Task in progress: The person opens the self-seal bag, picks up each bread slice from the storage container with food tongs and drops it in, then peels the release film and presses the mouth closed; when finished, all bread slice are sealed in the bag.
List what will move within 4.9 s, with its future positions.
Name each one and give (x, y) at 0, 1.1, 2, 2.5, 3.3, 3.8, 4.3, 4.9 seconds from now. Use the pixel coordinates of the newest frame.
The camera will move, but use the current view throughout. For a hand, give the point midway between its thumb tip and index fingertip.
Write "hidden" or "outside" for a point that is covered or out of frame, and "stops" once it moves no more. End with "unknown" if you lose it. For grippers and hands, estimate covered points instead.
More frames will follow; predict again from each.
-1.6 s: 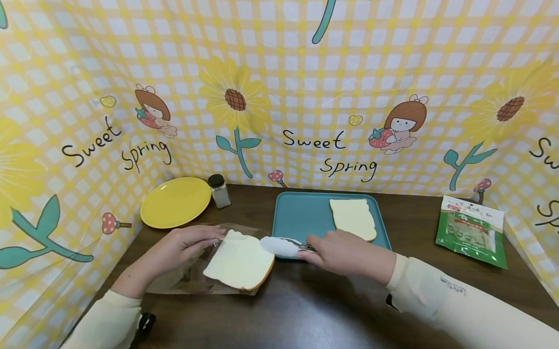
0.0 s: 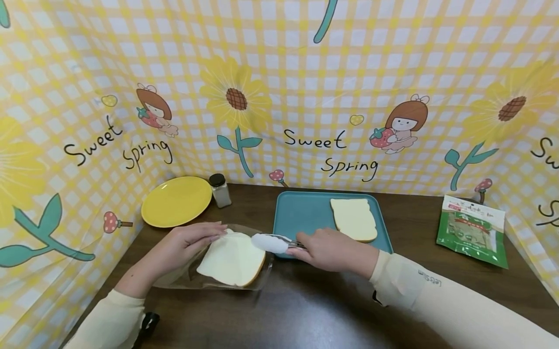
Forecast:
white-tipped metal food tongs: (295, 245) (288, 248) (280, 249) (277, 252) stops
white bread slice: (231, 259) (226, 263) (220, 267) stops
right hand: (288, 252) (280, 255) (272, 257) (269, 259) (264, 259) stops

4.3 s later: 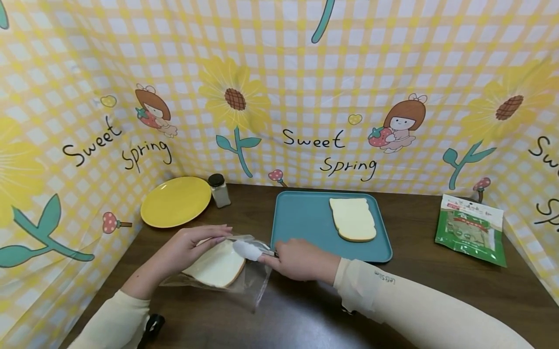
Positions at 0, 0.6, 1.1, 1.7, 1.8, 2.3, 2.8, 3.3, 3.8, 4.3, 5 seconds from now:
white-tipped metal food tongs: (273, 255) (274, 255) (276, 255) (285, 254) (288, 255) (291, 258) (310, 261) (332, 250) (355, 236) (384, 223) (405, 223)
right hand: (261, 260) (263, 261) (263, 259) (266, 258) (267, 257) (278, 262) (295, 265) (318, 248) (340, 235) (361, 217) (390, 223)

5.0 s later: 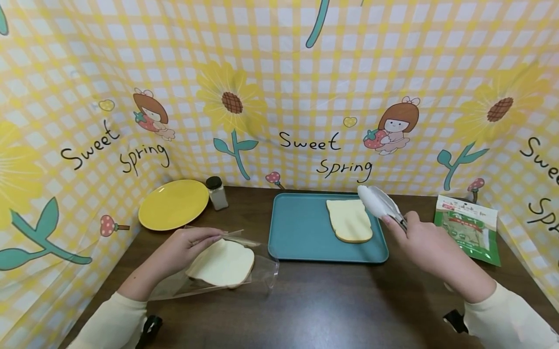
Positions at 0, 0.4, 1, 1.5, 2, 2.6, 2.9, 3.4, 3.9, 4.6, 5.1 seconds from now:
white-tipped metal food tongs: (400, 223) (402, 232) (398, 242) (394, 245) (395, 247) (394, 247) (393, 247) (391, 247) (391, 248) (395, 250) (401, 254)
right hand: (385, 223) (390, 233) (383, 242) (380, 246) (379, 247) (378, 248) (377, 247) (377, 247) (375, 246) (376, 247) (377, 252)

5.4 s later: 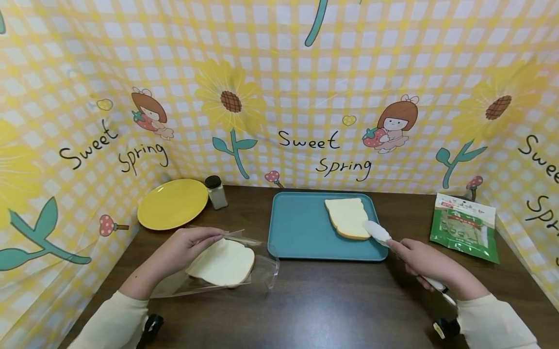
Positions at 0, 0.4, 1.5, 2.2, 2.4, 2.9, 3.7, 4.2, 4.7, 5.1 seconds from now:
white-tipped metal food tongs: (404, 256) (407, 260) (411, 258) (409, 258) (408, 257) (401, 265) (388, 293) (384, 300) (374, 295) (367, 289)
white bread slice: (348, 218) (347, 218) (342, 215) (333, 209) (330, 208) (315, 223) (294, 269) (288, 282) (280, 287) (276, 284)
right hand: (380, 251) (382, 250) (388, 252) (383, 248) (382, 246) (375, 254) (361, 286) (357, 292) (346, 290) (340, 285)

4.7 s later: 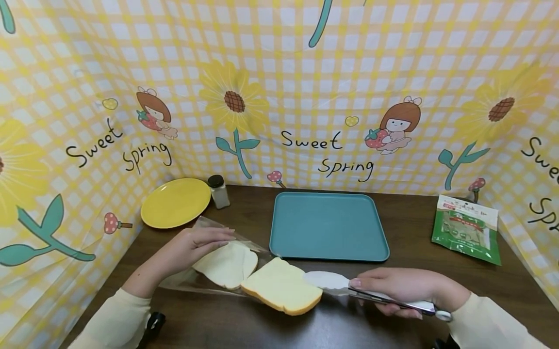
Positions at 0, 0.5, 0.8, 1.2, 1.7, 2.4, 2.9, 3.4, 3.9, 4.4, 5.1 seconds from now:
white-tipped metal food tongs: (376, 295) (369, 289) (372, 287) (378, 286) (385, 288) (389, 288) (384, 293) (383, 297) (368, 285) (358, 281) (346, 278)
white bread slice: (282, 286) (278, 282) (280, 280) (287, 277) (292, 277) (295, 279) (290, 288) (290, 293) (279, 287) (271, 283) (262, 278)
right hand: (348, 290) (341, 285) (345, 283) (350, 281) (357, 282) (360, 281) (356, 285) (358, 291) (339, 279) (331, 276) (321, 274)

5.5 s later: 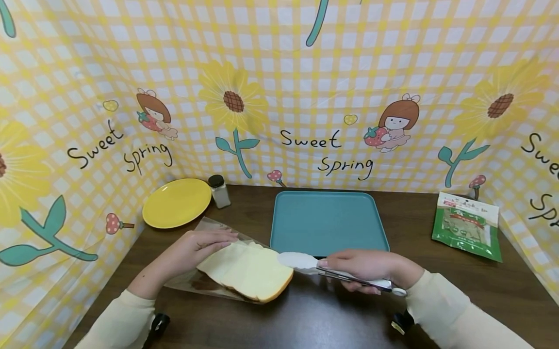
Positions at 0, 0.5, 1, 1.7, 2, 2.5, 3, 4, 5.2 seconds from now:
white-tipped metal food tongs: (341, 274) (333, 275) (326, 277) (316, 279) (312, 280) (309, 282) (304, 278) (299, 278) (291, 278)
white bread slice: (258, 273) (251, 274) (246, 274) (239, 269) (236, 268) (235, 269) (230, 272) (227, 267) (221, 271)
right hand: (316, 270) (307, 271) (301, 272) (294, 273) (290, 275) (287, 277) (282, 275) (278, 274) (270, 272)

